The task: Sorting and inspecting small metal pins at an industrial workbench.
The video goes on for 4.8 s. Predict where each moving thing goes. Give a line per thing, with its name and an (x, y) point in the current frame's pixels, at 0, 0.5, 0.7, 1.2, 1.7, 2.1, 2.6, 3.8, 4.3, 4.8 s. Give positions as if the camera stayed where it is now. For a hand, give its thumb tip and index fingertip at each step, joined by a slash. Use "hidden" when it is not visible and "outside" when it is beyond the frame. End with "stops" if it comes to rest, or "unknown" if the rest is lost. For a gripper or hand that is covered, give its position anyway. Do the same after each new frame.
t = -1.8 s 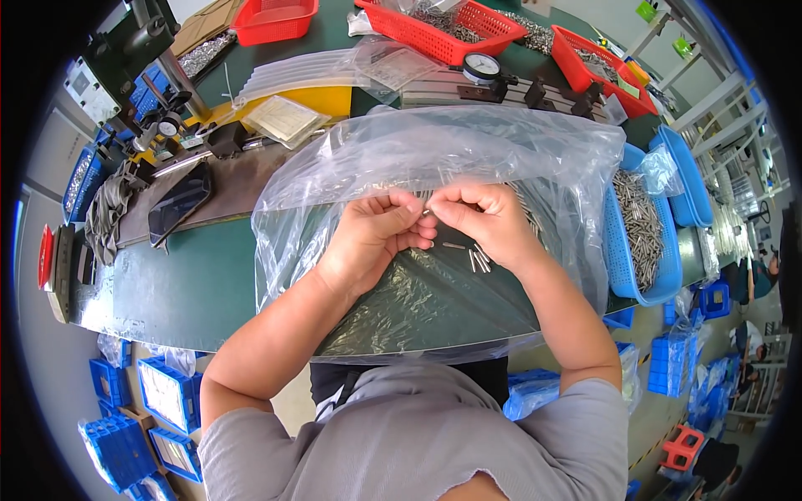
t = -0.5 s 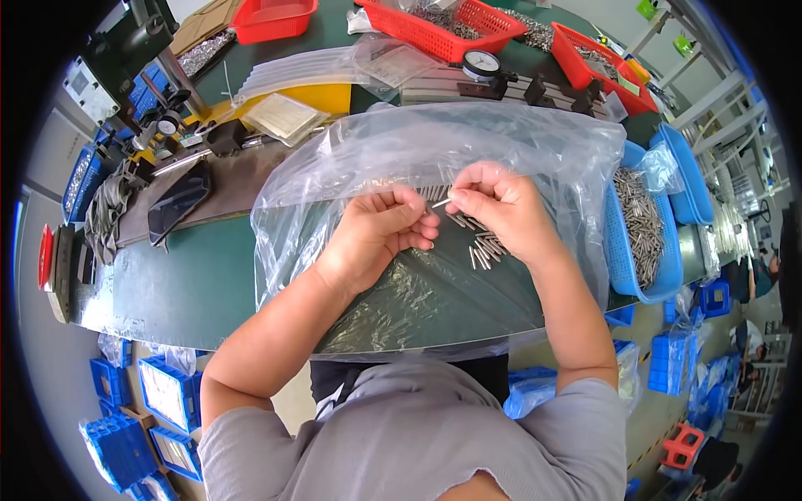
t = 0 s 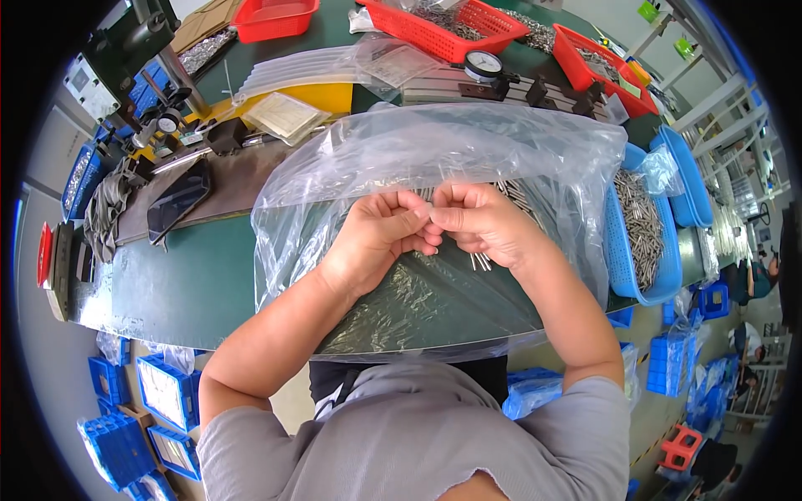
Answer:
small metal pin: hidden (458, 220) (458, 221) (442, 222) (434, 217) (423, 216) (424, 210) hidden hidden hidden
left hand: (423, 205)/(429, 212) (410, 192)/(420, 197) (407, 191)/(417, 196) (408, 192)/(416, 196) (423, 204)/(428, 212) (425, 212)/(430, 217) (412, 208)/(418, 211) (407, 193)/(414, 198) (402, 185)/(409, 187) (386, 180)/(390, 178)
right hand: (439, 211)/(441, 214) (489, 166)/(483, 169) (465, 211)/(466, 209) (456, 221)/(459, 215) (446, 218)/(449, 217) (430, 211)/(447, 218) (434, 214)/(443, 215) (529, 260)/(533, 234) (460, 231)/(461, 208) (421, 224)/(420, 205)

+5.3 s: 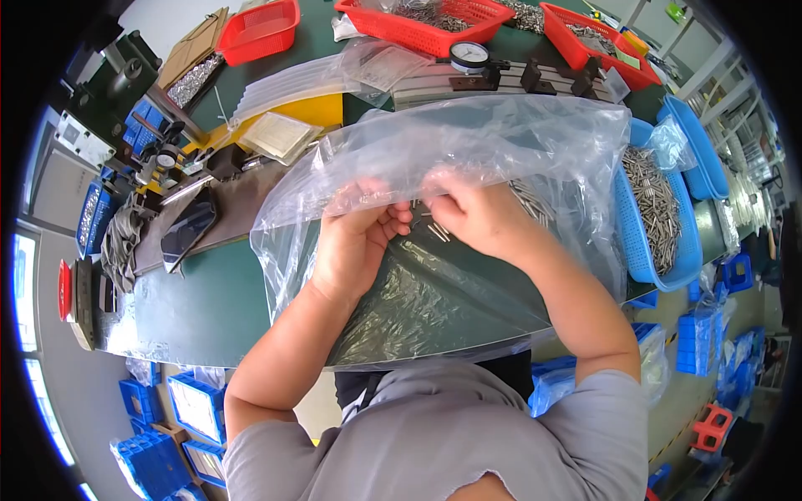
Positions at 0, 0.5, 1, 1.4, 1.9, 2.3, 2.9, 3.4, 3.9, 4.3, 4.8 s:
left hand: (383, 195)/(390, 188) (397, 201)/(412, 200) (401, 203)/(411, 204) (388, 192)/(395, 189) (364, 189)/(370, 178) (373, 188)/(373, 182) (380, 189)/(381, 187) (381, 190)/(383, 188) (382, 190)/(385, 190) (395, 198)/(400, 196) (410, 204)/(420, 205)
right hand: (436, 200)/(429, 187) (426, 200)/(421, 191) (421, 206)/(417, 205) (424, 186)/(422, 177) (410, 232)/(409, 216) (443, 226)/(437, 221) (435, 232)/(435, 223) (434, 233)/(436, 227) (436, 232)/(437, 225) (448, 200)/(449, 195) (432, 211)/(433, 208)

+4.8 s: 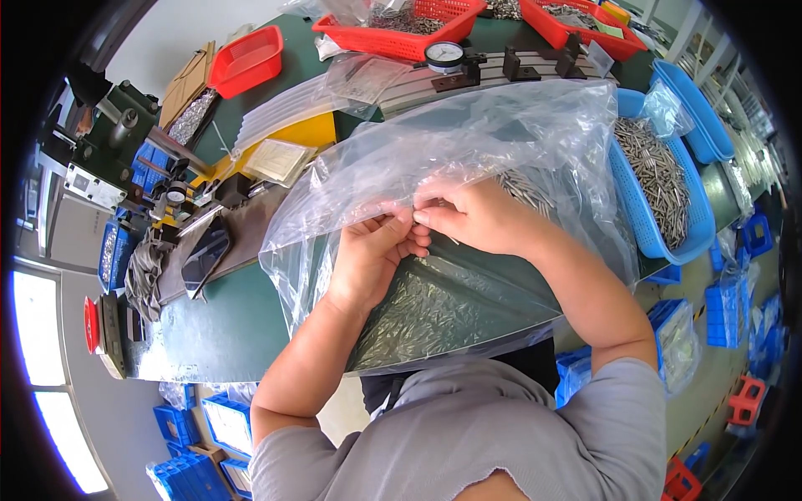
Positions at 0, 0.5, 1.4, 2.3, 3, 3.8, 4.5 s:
left hand: (404, 211)/(415, 211) (393, 208)/(402, 204) (388, 206)/(393, 204) (398, 212)/(410, 209) (380, 201)/(384, 199) (400, 209)/(408, 205) (384, 205)/(388, 200)
right hand: (426, 215)/(427, 212) (421, 195)/(419, 192) (431, 204)/(427, 187) (409, 213)/(408, 210) (431, 195)/(423, 175) (428, 197)/(425, 187) (456, 147)/(443, 147)

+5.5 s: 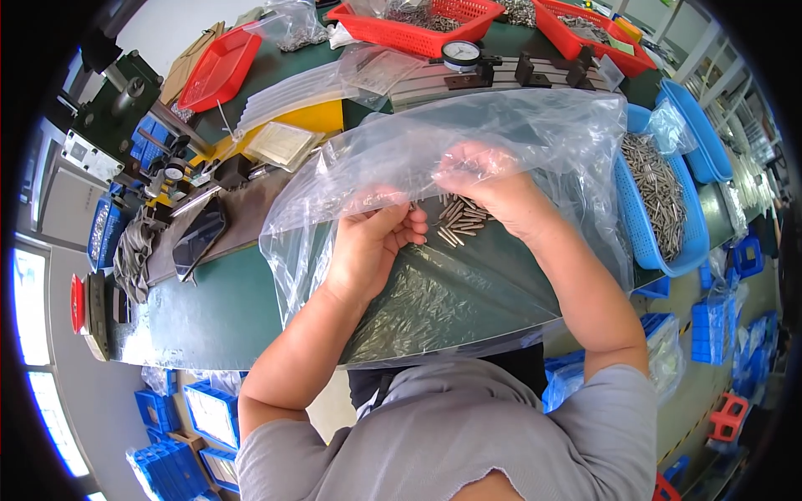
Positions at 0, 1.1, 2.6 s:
right hand: (440, 181)/(443, 174) (427, 198)/(416, 193) (440, 191)/(441, 180)

